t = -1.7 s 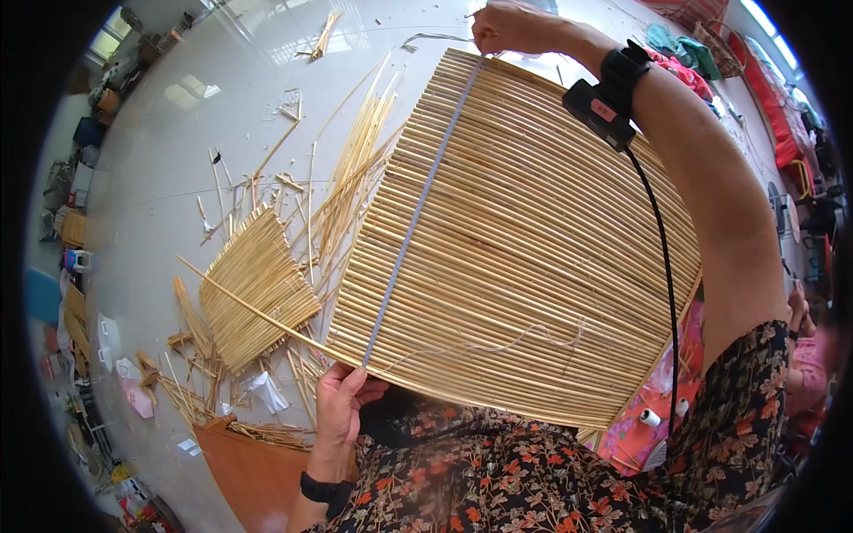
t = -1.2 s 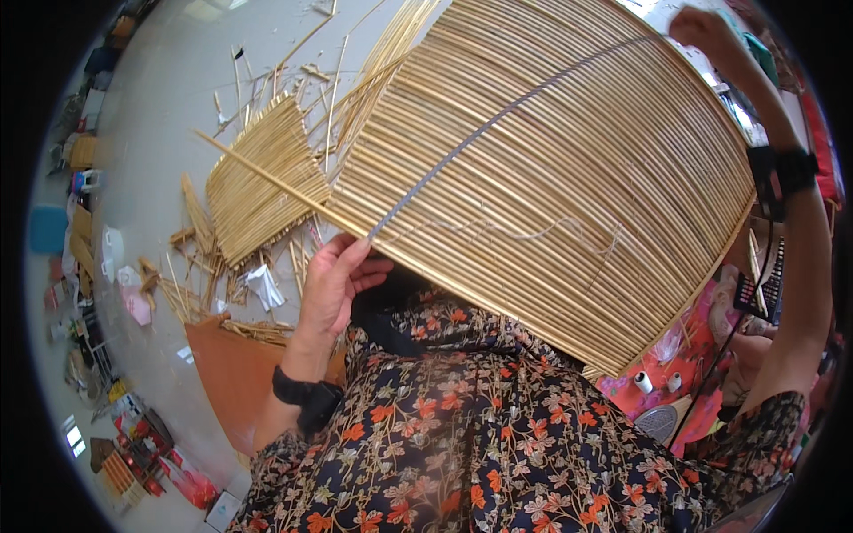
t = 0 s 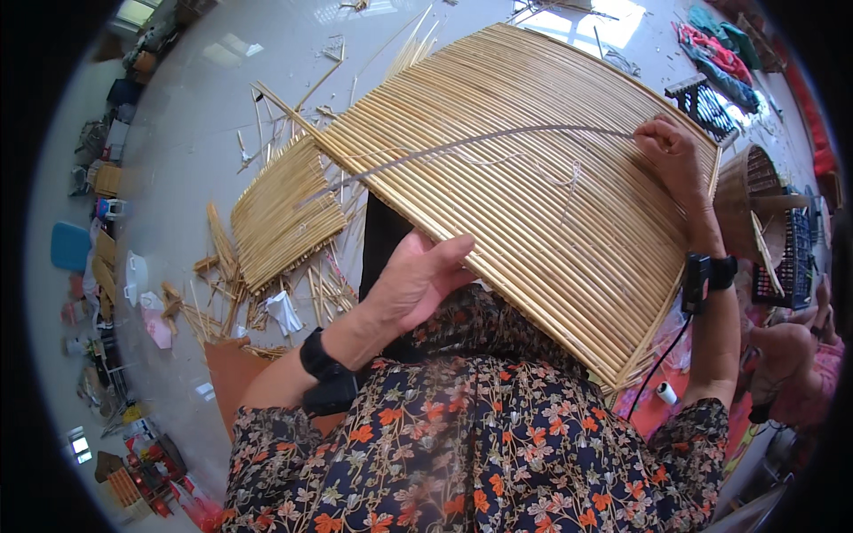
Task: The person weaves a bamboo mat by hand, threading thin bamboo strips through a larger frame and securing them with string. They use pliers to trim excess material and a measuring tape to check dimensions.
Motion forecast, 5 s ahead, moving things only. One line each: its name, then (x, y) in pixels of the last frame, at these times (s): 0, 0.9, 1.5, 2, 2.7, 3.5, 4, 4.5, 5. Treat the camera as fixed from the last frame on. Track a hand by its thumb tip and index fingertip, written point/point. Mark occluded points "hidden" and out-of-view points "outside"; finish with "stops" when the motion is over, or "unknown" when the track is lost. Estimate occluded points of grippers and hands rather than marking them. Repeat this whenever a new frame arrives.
large bamboo mat: (533, 193) (485, 147) (480, 151) (479, 152) (479, 162) (505, 154) stops
yellow tape measure: (473, 139) (500, 130) (474, 174) (476, 176) (500, 178) (518, 169) stops
left hand: (468, 239)/(473, 214) (348, 164)/(352, 145) (317, 186)/(333, 179) (323, 200)/(339, 207) (332, 221)/(341, 226) (322, 213)/(328, 222) stops
right hand: (640, 138)/(638, 135) (671, 126)/(669, 129) (667, 177)/(666, 176) (674, 165)/(676, 169) (662, 146)/(661, 151) (657, 149)/(650, 150) (654, 150)/(649, 151) (654, 157)/(648, 156) (655, 157)/(650, 158)

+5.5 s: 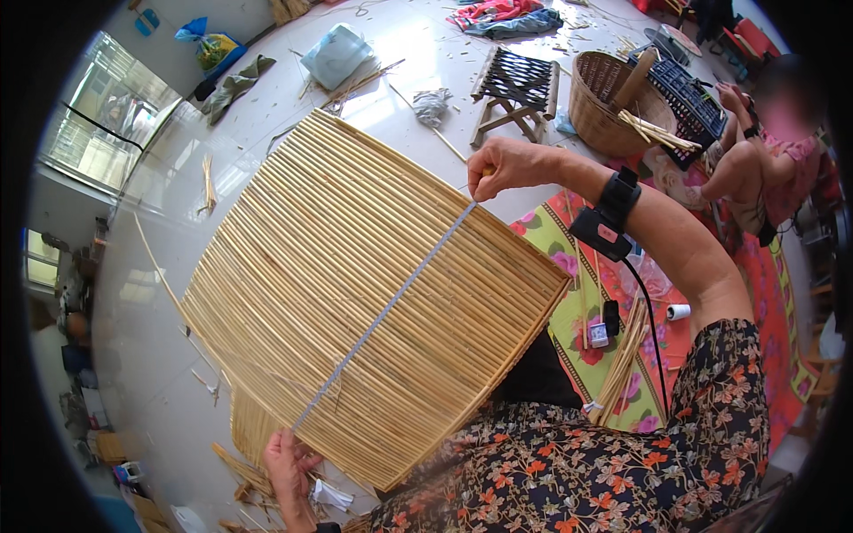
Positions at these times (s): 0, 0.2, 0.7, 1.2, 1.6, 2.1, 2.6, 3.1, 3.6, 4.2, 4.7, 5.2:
yellow tape measure: (381, 314) (383, 314) (386, 317) (382, 330) (375, 335) (294, 289) (257, 225) (261, 216) (258, 210) (259, 209) (267, 214) (290, 297)
left hand: (286, 426)/(296, 429) (284, 424)/(294, 428) (279, 420)/(288, 426) (293, 417)/(303, 417) (295, 426)/(298, 432) (215, 383)/(226, 389) (179, 314)/(188, 323) (179, 315)/(184, 317) (176, 320)/(186, 318) (177, 319)/(185, 319) (178, 318)/(183, 316) (171, 319)/(176, 323)
right hand: (476, 197)/(477, 200) (481, 195)/(481, 197) (494, 199)/(492, 202) (511, 193)/(514, 193) (510, 180)/(513, 180) (446, 136)/(449, 139) (397, 102)/(405, 109) (385, 103)/(396, 108) (362, 104)/(368, 109) (361, 103)/(366, 107) (398, 101)/(401, 104) (484, 250)/(485, 252)

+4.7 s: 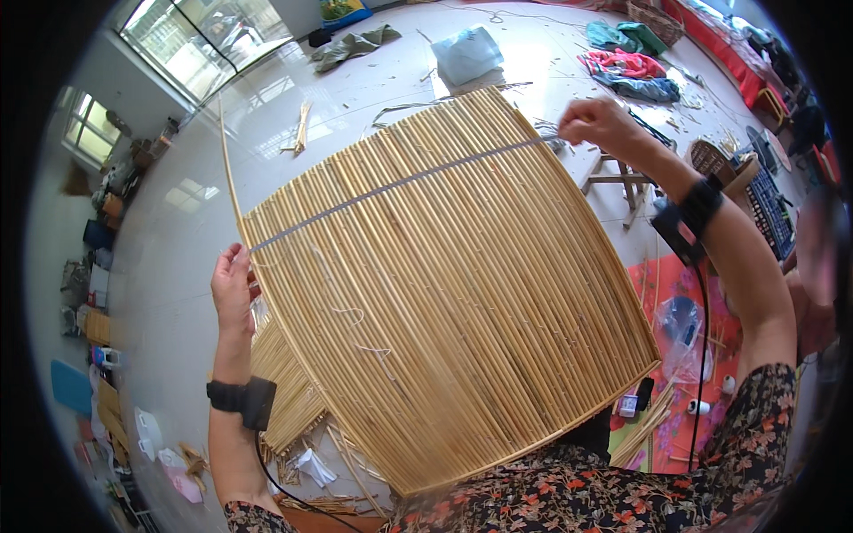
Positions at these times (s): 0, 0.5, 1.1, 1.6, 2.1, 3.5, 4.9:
large bamboo mat: (446, 286) (446, 286) (446, 286) (446, 286) (446, 286) (469, 301) (464, 312)
yellow tape measure: (397, 183) (407, 279) (418, 317) (530, 253) (543, 245) (544, 252) (542, 279)
left hand: (242, 249)/(246, 248) (234, 248)/(237, 252) (292, 170)/(288, 176) (438, 102)/(432, 104) (455, 104)/(447, 111) (443, 99)/(440, 108) (427, 94)/(426, 104)
right hand: (563, 131)/(562, 134) (612, 302)/(611, 304) (577, 420)/(574, 423) (627, 390)/(621, 392) (624, 383)/(618, 387) (616, 388)/(612, 390) (611, 398)/(606, 398)

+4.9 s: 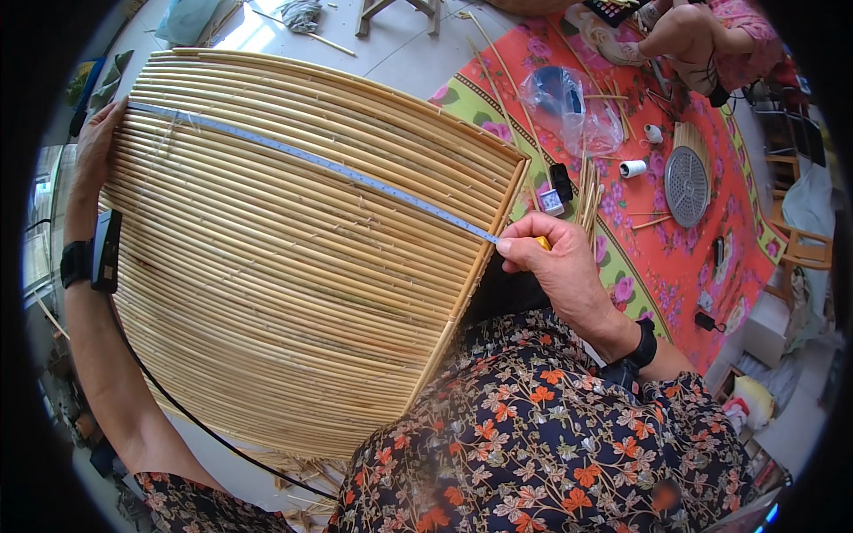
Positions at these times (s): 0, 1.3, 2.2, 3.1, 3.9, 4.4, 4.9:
large bamboo mat: (293, 247) (266, 243) (266, 243) (266, 243) (266, 243) (257, 229) (263, 230)
yellow tape measure: (320, 161) (265, 133) (206, 318) (221, 323) (260, 307) (345, 176) (265, 304)
left hand: (122, 101)/(132, 105) (127, 84)/(130, 85) (80, 260)/(88, 260) (101, 276)/(105, 278) (106, 274)/(109, 263) (115, 297)/(119, 290) (127, 319)/(131, 314)
right hand: (501, 241)/(496, 242) (532, 241)/(536, 249) (435, 344)/(439, 345) (438, 336)/(443, 336) (410, 292)/(410, 297) (360, 187)/(364, 193) (401, 293)/(402, 296)

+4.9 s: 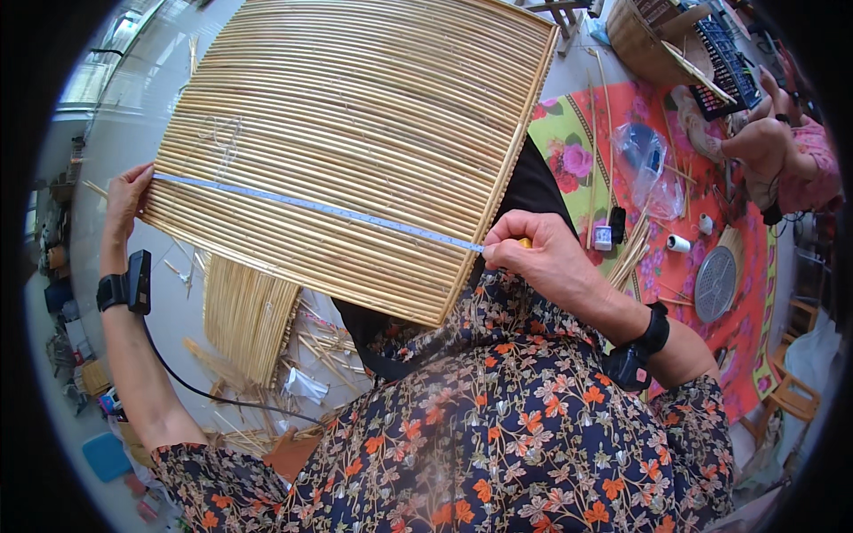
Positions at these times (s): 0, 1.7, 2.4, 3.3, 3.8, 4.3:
large bamboo mat: (346, 140) (356, 154) (354, 157) (358, 149) (340, 125) (338, 126)
yellow tape measure: (320, 208) (318, 217) (317, 217) (317, 211) (307, 197) (306, 195)
left hand: (149, 166)/(156, 164) (154, 150)/(161, 148) (154, 150)/(162, 148) (160, 149)/(167, 149) (163, 138)/(171, 146) (157, 138)/(165, 141)

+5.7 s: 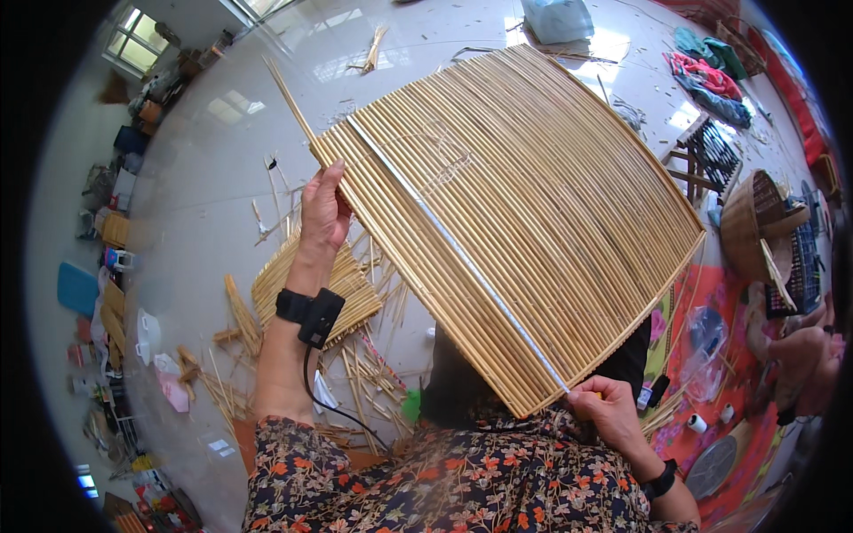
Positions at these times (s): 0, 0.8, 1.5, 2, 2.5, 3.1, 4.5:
large bamboo mat: (507, 220) (508, 218) (501, 217) (496, 220) (507, 224) (562, 237) (602, 284)
yellow tape measure: (460, 253) (745, 227) (643, 381) (600, 362) hidden hidden hidden
white string with needle: (445, 160) (445, 160) (445, 160) (445, 160) (445, 160) (445, 160) (551, 284)
left hand: (336, 164)/(346, 161) (331, 166)/(340, 164) (315, 165)/(328, 156) (311, 168)/(321, 161) (336, 169)/(343, 165) (441, 321)/(441, 294) (403, 324)/(402, 329)
right hand: (573, 396)/(573, 400) (774, 220)/(766, 206) (655, 371)/(653, 370) (602, 385)/(612, 385) (639, 311)/(629, 304) (707, 260)/(704, 243) (607, 305)/(605, 296)

